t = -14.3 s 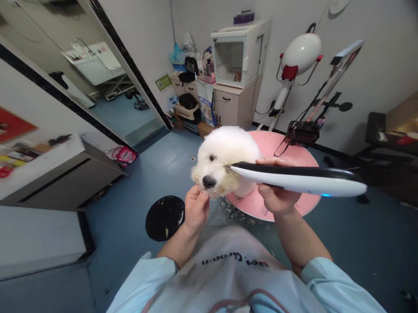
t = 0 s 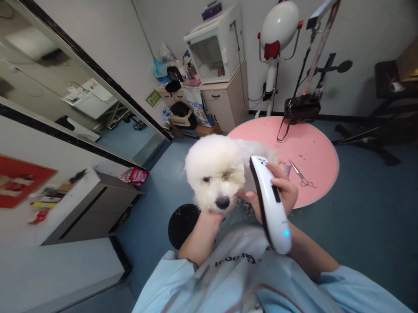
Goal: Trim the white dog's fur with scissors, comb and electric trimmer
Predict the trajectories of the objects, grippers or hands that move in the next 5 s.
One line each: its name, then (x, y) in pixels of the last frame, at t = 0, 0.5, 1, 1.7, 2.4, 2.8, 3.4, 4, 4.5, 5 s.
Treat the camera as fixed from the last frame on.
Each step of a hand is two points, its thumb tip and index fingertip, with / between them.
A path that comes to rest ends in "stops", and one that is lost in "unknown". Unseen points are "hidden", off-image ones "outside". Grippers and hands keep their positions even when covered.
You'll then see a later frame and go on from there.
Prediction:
white and black electric trimmer: (270, 203) (267, 233) (318, 193) (286, 139) (278, 134) (275, 129) (263, 125) (246, 140) (261, 152) (279, 165)
fluffy white dog: hidden (226, 167) (222, 159) (217, 154) (217, 149) (221, 143) (217, 146) (207, 156) (213, 163) (218, 166)
right hand: (245, 194)/(269, 185) (235, 225)/(253, 203) (277, 184)/(289, 170) (243, 164)/(259, 137) (246, 140)/(249, 143) (247, 135)/(248, 138) (237, 130)/(241, 136) (225, 145)/(231, 151) (241, 154)/(246, 153) (264, 166)/(264, 162)

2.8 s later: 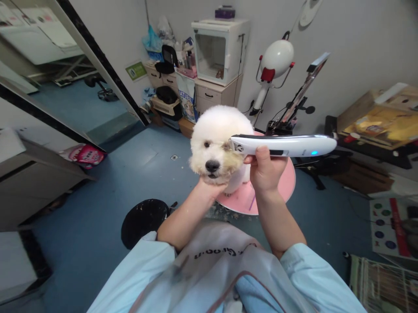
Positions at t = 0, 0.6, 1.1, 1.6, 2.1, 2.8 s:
white and black electric trimmer: (283, 145) (273, 139) (253, 148) (266, 162) (277, 177) (273, 178)
fluffy white dog: (221, 144) (215, 145) (205, 153) (209, 161) (212, 165) (217, 169)
left hand: (209, 149)/(226, 144) (208, 149)/(220, 144) (195, 153)/(213, 147) (195, 163)/(214, 151) (199, 170)/(217, 160) (202, 168)/(225, 158)
right hand: (259, 144)/(254, 147) (250, 137)/(247, 143) (233, 147)/(233, 154) (249, 160)/(248, 160) (266, 175)/(261, 171) (256, 179)/(250, 180)

